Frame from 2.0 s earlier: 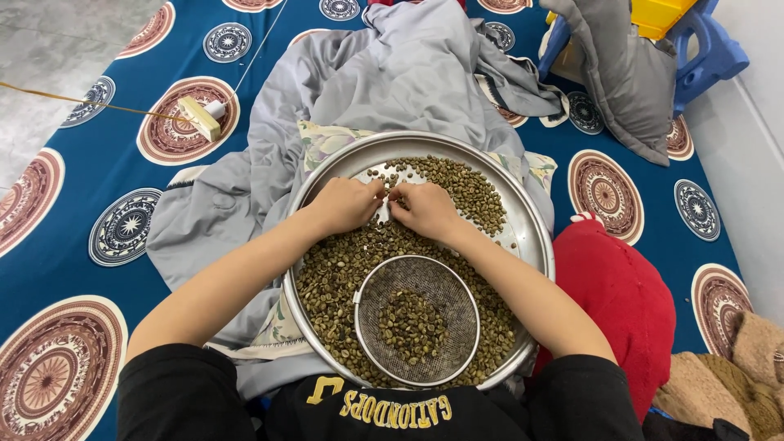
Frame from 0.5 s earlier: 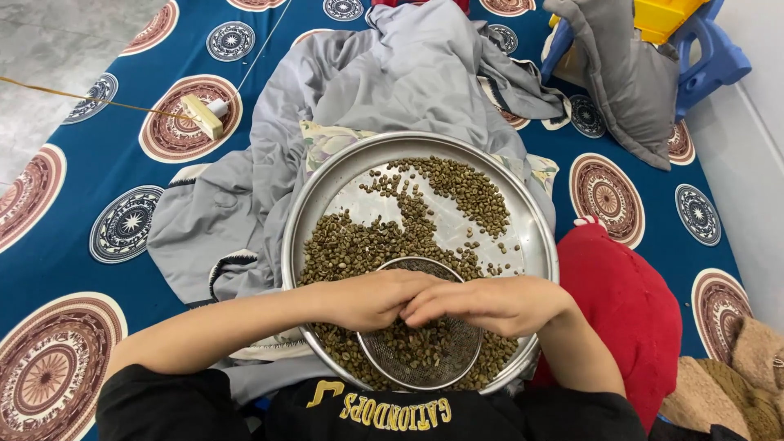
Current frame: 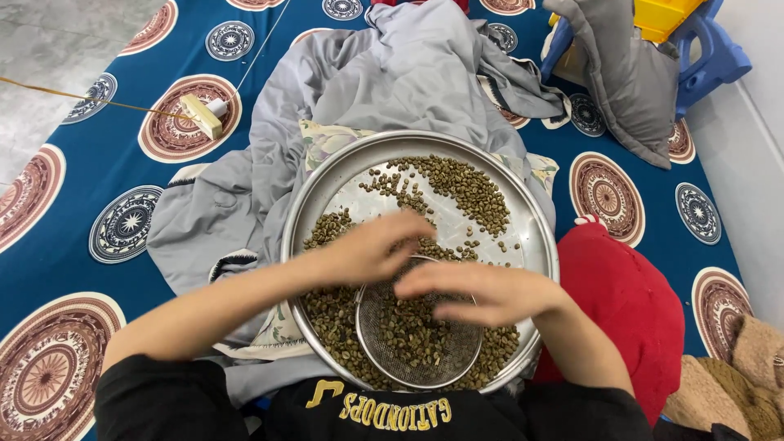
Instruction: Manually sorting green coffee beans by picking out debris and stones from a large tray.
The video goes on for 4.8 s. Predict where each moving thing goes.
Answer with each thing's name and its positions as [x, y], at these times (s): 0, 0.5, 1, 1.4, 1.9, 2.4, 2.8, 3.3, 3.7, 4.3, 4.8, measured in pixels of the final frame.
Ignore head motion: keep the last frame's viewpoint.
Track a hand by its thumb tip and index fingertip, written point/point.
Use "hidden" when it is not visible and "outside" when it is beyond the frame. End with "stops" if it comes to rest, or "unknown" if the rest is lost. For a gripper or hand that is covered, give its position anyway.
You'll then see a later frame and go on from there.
left hand: [406, 239]/[434, 237] [379, 171]/[378, 169] [385, 180]/[385, 172] [385, 180]/[400, 182] [392, 204]/[394, 202] [397, 191]/[392, 185] [416, 166]/[419, 178] [394, 209]/[399, 208] [395, 210]/[394, 208] [391, 188]/[398, 200] [398, 219]/[401, 218]
right hand: [443, 306]/[401, 296] [446, 176]/[437, 173] [433, 210]/[431, 208] [432, 189]/[429, 185] [413, 202]/[407, 196] [417, 199]/[415, 197] [439, 169]/[434, 172] [427, 207]/[415, 210] [415, 214]/[412, 211] [430, 196]/[420, 198] [416, 210]/[410, 204]

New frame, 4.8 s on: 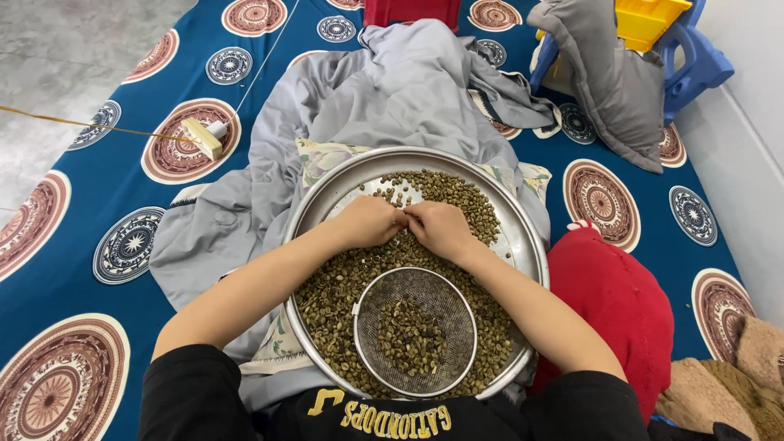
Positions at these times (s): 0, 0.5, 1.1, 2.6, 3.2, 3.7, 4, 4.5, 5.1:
left hand: [394, 227]/[397, 226] [395, 222]/[398, 216] [385, 181]/[388, 188] [380, 180]/[376, 187] [398, 212]/[399, 209] [405, 219]/[404, 210] [403, 216]/[403, 210] [404, 218]/[406, 213] [407, 225]/[406, 220]
right hand: [411, 218]/[405, 213] [411, 217]/[406, 210] [424, 206]/[411, 213] [431, 216]/[429, 214] [422, 215]/[414, 212] [429, 218]/[419, 214] [424, 215]/[420, 214] [428, 219]/[423, 216] [424, 203]/[420, 202]

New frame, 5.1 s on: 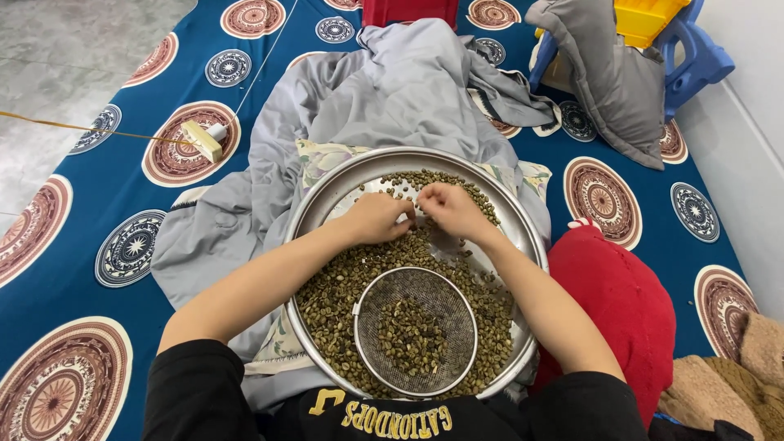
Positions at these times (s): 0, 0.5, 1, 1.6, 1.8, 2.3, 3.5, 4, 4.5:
small batch of green coffee beans: [414, 212] [414, 216] [407, 212] [407, 208] [410, 205] [411, 204] [401, 200] stops
left hand: [405, 224]/[405, 219] [402, 228]/[401, 222] [400, 220]/[400, 218] [399, 216]/[397, 209] [406, 207]/[397, 201] [408, 192]/[413, 188] [385, 170]/[385, 177] [383, 173]/[386, 174] [368, 162]/[370, 177]
right hand: [422, 203]/[418, 201] [434, 224]/[426, 222] [418, 221]/[420, 222] [414, 213]/[418, 214] [420, 197]/[415, 208] [427, 188]/[413, 193] [440, 178]/[439, 182] [427, 204]/[425, 201] [436, 221]/[434, 219]

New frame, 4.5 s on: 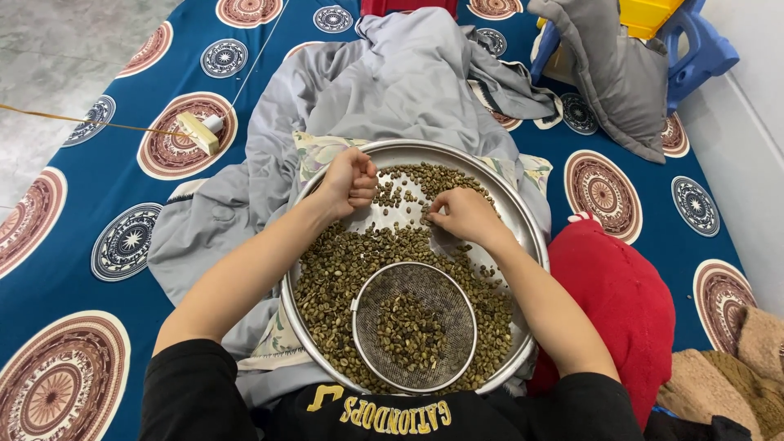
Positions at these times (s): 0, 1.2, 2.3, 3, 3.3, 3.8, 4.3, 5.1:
left hand: [368, 157]/[370, 172] [413, 214]/[417, 211] [394, 200]/[394, 198] [399, 204]/[399, 199] [395, 202]/[394, 198] [393, 181]/[388, 189] [405, 206]/[409, 204] [389, 179]/[391, 187]
right hand: [436, 217]/[435, 215] [453, 171]/[448, 172] [428, 225]/[432, 222] [420, 204]/[416, 200] [417, 205]/[412, 197] [445, 185]/[436, 185] [433, 203]/[428, 201] [435, 210]/[427, 211]

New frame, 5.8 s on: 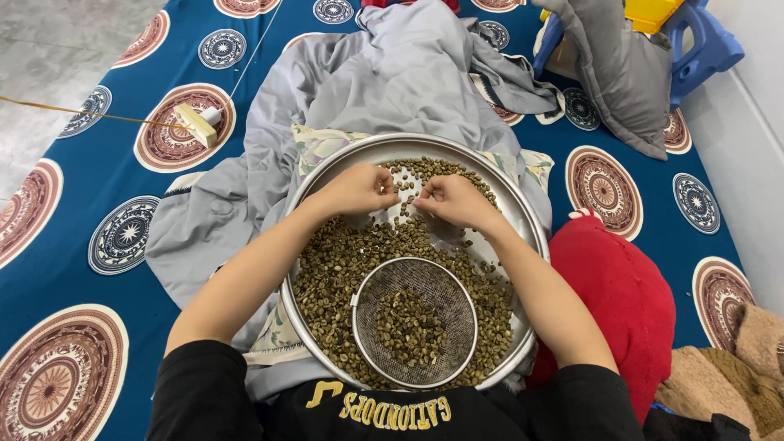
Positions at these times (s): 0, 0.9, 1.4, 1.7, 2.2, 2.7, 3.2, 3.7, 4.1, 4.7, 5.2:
small batch of green coffee beans: [405, 194] [404, 185] [401, 175] [402, 175] [402, 173] hidden hidden hidden hidden hidden hidden
left hand: [390, 204]/[385, 205] [401, 196]/[381, 191] [376, 197]/[356, 196] [383, 167]/[366, 173] [396, 244]/[375, 225] [391, 204]/[380, 197] [387, 205]/[385, 204] [377, 203]/[375, 202] [378, 199]/[376, 197] [384, 200]/[382, 196] [380, 188]/[383, 200]
right hand: [419, 208]/[426, 208] [411, 197]/[427, 197] [424, 223]/[436, 219] [425, 196]/[437, 200] [413, 248]/[433, 232] [425, 215]/[433, 212] [418, 215]/[418, 215] [417, 215]/[412, 210] [418, 212]/[415, 212] [418, 205]/[412, 202] [420, 201]/[415, 196]

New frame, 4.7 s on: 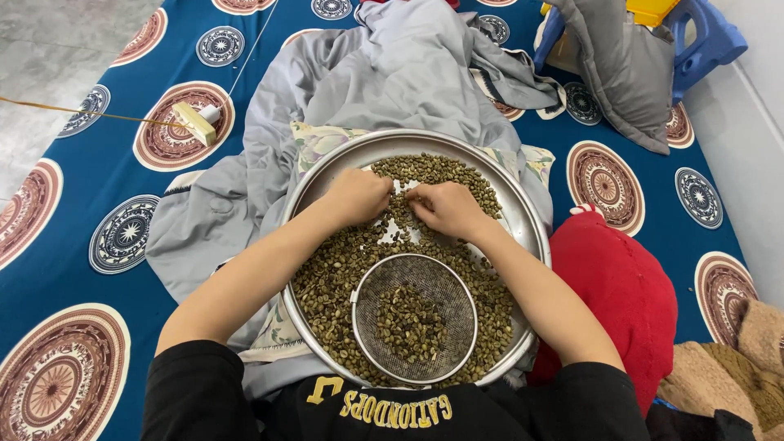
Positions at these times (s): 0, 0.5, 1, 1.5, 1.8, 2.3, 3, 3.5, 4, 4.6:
left hand: [382, 197]/[381, 193] [379, 185]/[381, 198] [388, 207]/[387, 204] [389, 207]/[388, 201] [391, 201]/[386, 195] [382, 205]/[373, 208] [381, 210]/[379, 206] [383, 213]/[382, 210] [385, 179]/[382, 184] [375, 218]/[376, 216]
right hand: [417, 202]/[411, 199] [419, 198]/[414, 193] [415, 211]/[409, 203] [408, 212]/[414, 210] [408, 209]/[415, 207] [424, 189]/[416, 194] [399, 214]/[395, 209] [397, 215]/[400, 212] [422, 181]/[423, 185] [402, 227]/[393, 218]

